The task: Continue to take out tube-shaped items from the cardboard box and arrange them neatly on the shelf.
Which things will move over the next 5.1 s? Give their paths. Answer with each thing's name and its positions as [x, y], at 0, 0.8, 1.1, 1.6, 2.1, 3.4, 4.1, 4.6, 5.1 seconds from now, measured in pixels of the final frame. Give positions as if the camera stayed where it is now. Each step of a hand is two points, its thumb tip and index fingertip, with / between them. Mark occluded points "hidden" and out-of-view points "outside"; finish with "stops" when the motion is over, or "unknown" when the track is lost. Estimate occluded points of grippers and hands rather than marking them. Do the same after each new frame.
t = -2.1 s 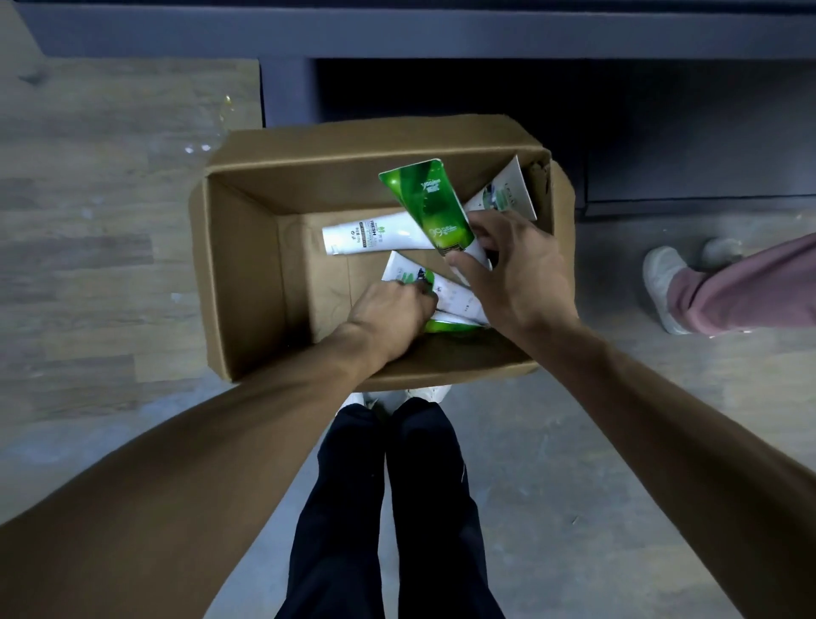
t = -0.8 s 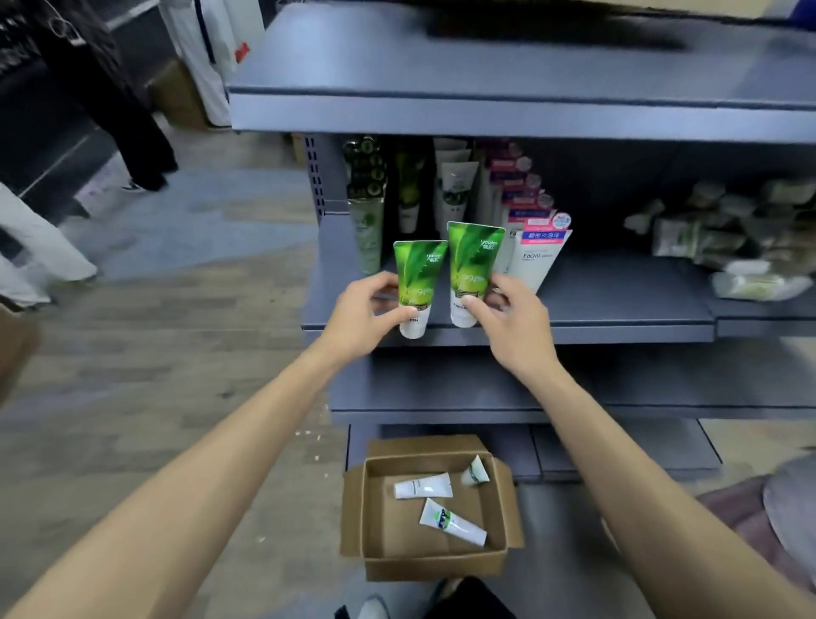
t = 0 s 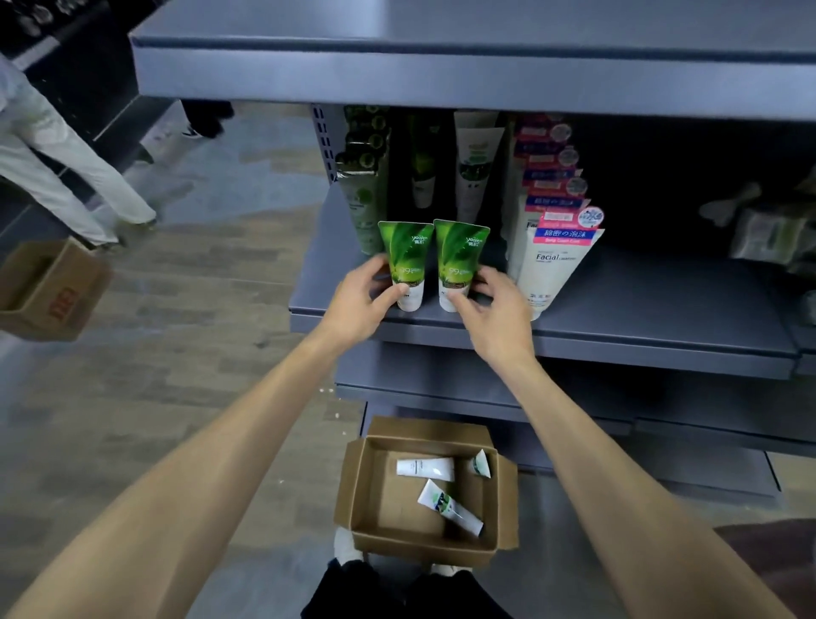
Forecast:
green tube with white cap: [456, 262] [413, 186] [414, 176] [416, 172] [421, 150] [421, 150] [421, 150] hidden hidden
green tube with white cap: [407, 263] [381, 255] [381, 254] [381, 255] [384, 250] [421, 186] stops
left hand: [405, 284]/[406, 262] [377, 277]/[379, 256] [378, 277]/[379, 255] [380, 277]/[380, 257] [395, 283]/[374, 263] [426, 220]/[392, 205] [431, 239]/[412, 226] [441, 298]/[442, 281] [423, 441]/[430, 429]
right hand: [450, 293]/[463, 268] [420, 221]/[434, 218] [421, 203]/[443, 191] [422, 199]/[444, 182] [446, 295]/[462, 274] [512, 336]/[517, 307] [501, 356]/[504, 332] [487, 352]/[490, 332] [480, 460]/[487, 447]

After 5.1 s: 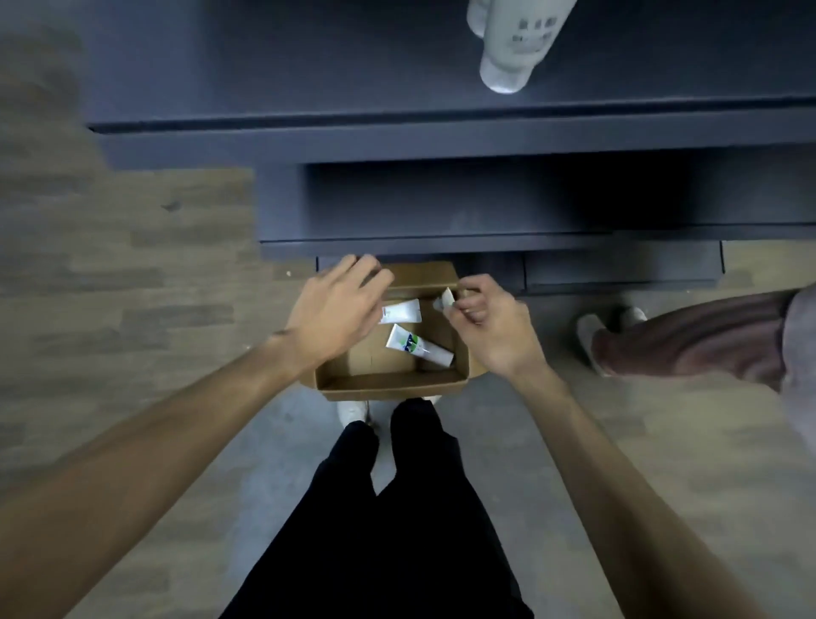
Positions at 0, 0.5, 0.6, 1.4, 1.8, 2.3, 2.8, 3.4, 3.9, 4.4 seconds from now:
green tube with white back: [396, 313] [396, 313] [396, 313] [392, 310] [384, 317] [348, 283] [336, 229] [181, 64] outside outside
white tube with green and black label: [418, 346] [418, 346] [418, 346] [411, 341] [411, 335] [400, 293] [416, 250] [329, 173] [374, 12] outside
left hand: [373, 299]/[379, 283] [360, 349]/[368, 341] [359, 358]/[364, 349] [368, 325]/[381, 301] [373, 332]/[371, 324] [348, 316]/[357, 298] [351, 262]/[350, 224] [216, 127]/[181, 45] [243, 34]/outside outside
right hand: [446, 310]/[454, 292] [423, 354]/[430, 345] [424, 352]/[428, 344] [423, 348]/[424, 332] [418, 347]/[422, 331] [399, 314]/[414, 295] [410, 275]/[431, 250] [335, 213]/[368, 169] [371, 84]/[403, 37] [374, 2]/outside

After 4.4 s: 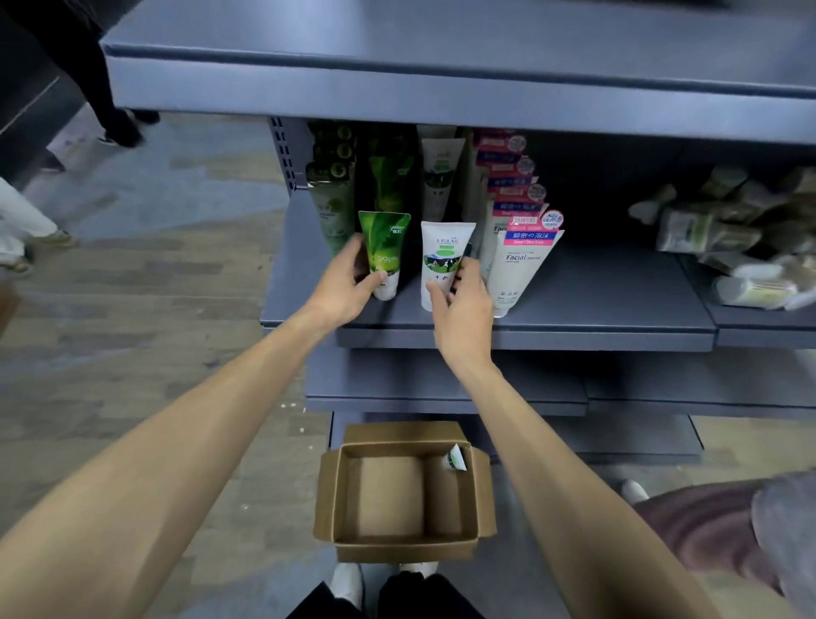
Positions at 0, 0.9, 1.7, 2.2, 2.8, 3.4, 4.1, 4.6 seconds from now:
green tube with white back: [384, 251] [392, 228] [394, 210] stops
white tube with green and black label: [441, 262] [441, 222] [443, 194] [443, 187] stops
left hand: [382, 274]/[378, 242] [395, 260]/[378, 251] [395, 242]/[375, 230] [397, 260]/[376, 243] [415, 392]/[436, 361] [388, 489]/[396, 465] [393, 524]/[394, 500] [396, 511]/[395, 486]
right hand: [433, 284]/[449, 265] [434, 255]/[452, 249] [437, 226]/[461, 219] [425, 263]/[446, 252] [459, 374]/[470, 362] [457, 493]/[466, 515] [457, 466]/[466, 458] [456, 448]/[457, 445]

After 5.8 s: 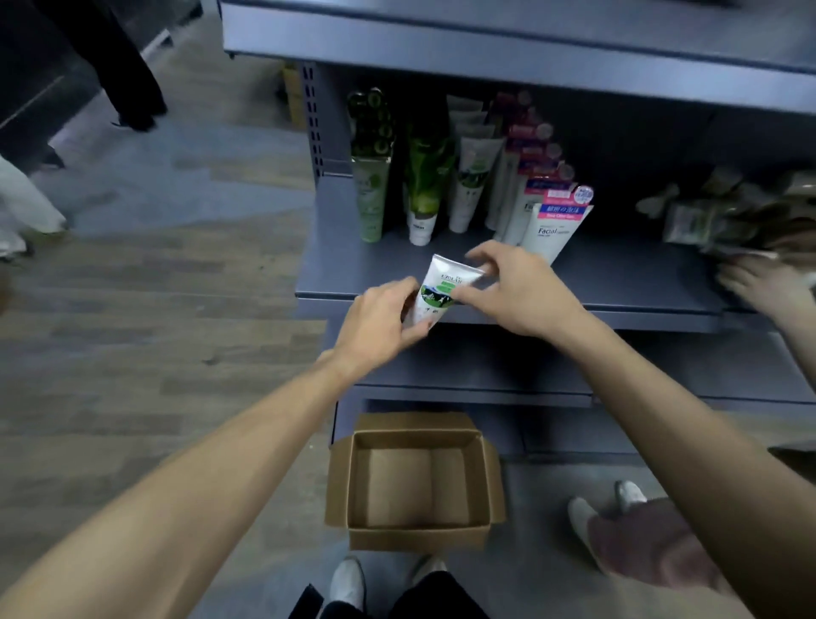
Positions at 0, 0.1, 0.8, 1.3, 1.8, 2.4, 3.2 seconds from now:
white tube with green and black label: [439, 292] [438, 277] [477, 231] [476, 211] [476, 209] [474, 205] [476, 196]
left hand: [429, 323]/[412, 308] [429, 309]/[409, 295] [476, 256]/[461, 248] [477, 233]/[464, 229] [475, 233]/[463, 228] [477, 226]/[461, 216] [474, 220]/[462, 215]
right hand: [450, 291]/[463, 261] [453, 291]/[472, 259] [536, 278]/[535, 243] [545, 284]/[540, 245] [551, 287]/[548, 249] [544, 290]/[542, 253] [547, 299]/[545, 266]

